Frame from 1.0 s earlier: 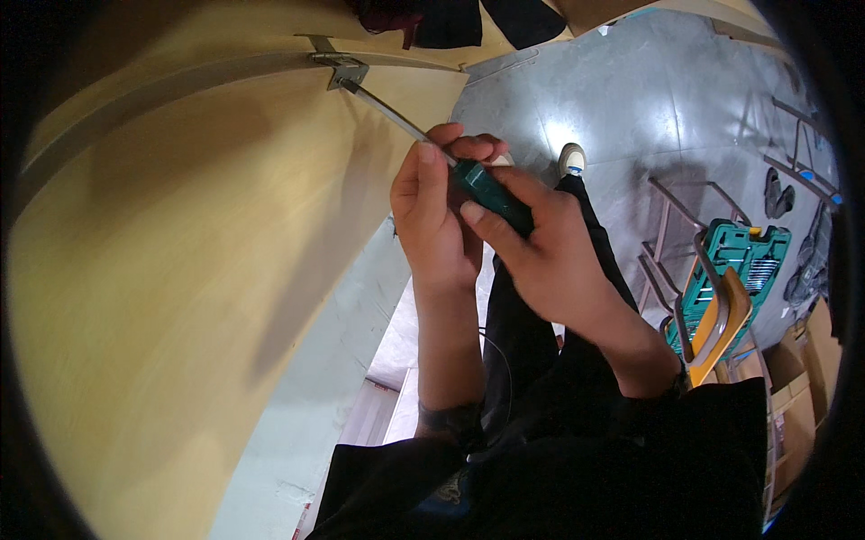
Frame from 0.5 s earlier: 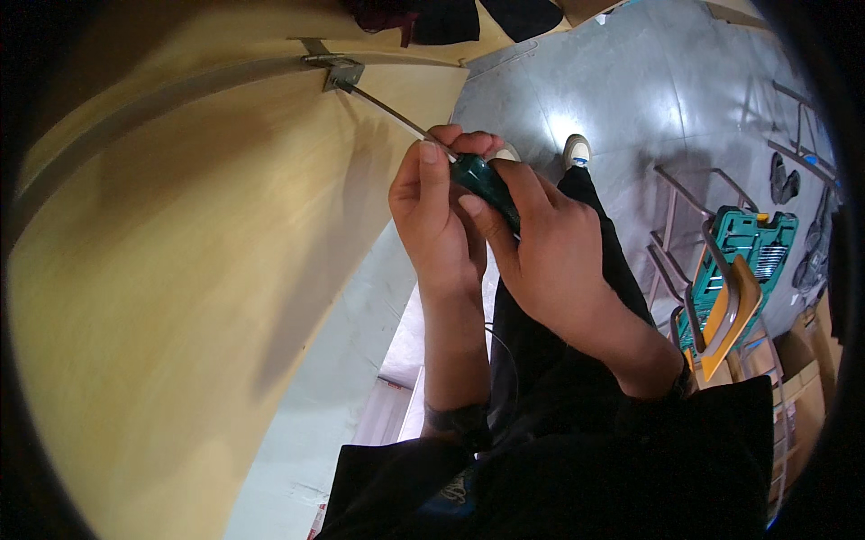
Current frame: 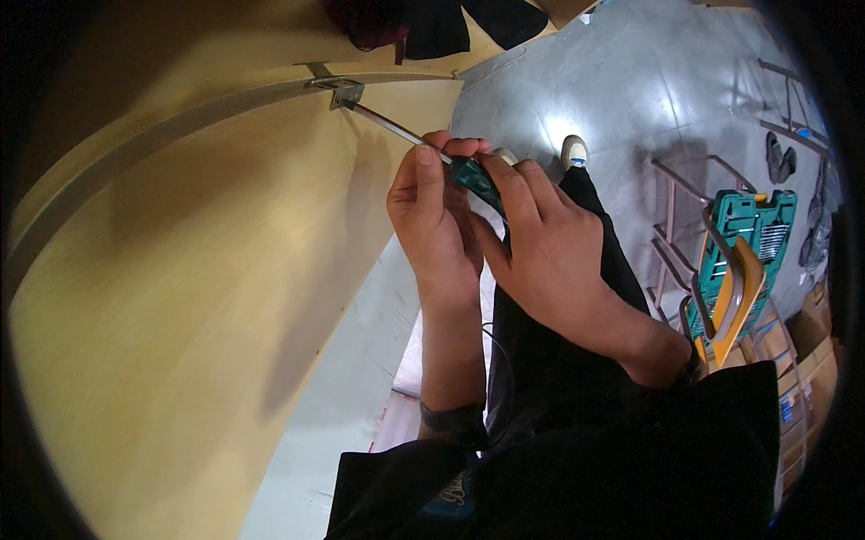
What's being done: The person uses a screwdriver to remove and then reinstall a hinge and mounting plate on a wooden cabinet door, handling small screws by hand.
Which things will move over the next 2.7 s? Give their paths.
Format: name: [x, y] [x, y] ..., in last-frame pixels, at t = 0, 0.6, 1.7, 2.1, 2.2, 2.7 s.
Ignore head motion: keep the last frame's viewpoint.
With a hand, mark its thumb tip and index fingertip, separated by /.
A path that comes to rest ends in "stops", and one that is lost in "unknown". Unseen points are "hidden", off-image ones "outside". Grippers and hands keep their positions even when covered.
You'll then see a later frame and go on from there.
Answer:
green-handled screwdriver: [459, 167] [464, 160] [422, 159] [627, 148] [682, 169] [749, 257]
small metal screw: [342, 103] [342, 103] hidden hidden hidden outside
left hand: [424, 149]/[451, 134] [417, 139]/[439, 124] [376, 121]/[395, 114] [602, 100]/[591, 104] [661, 61]/[652, 59] outside
right hand: [490, 204]/[498, 161] [489, 191]/[497, 154] [437, 158]/[439, 187] [631, 165]/[618, 161] [682, 181]/[672, 177] [745, 259]/[742, 264]

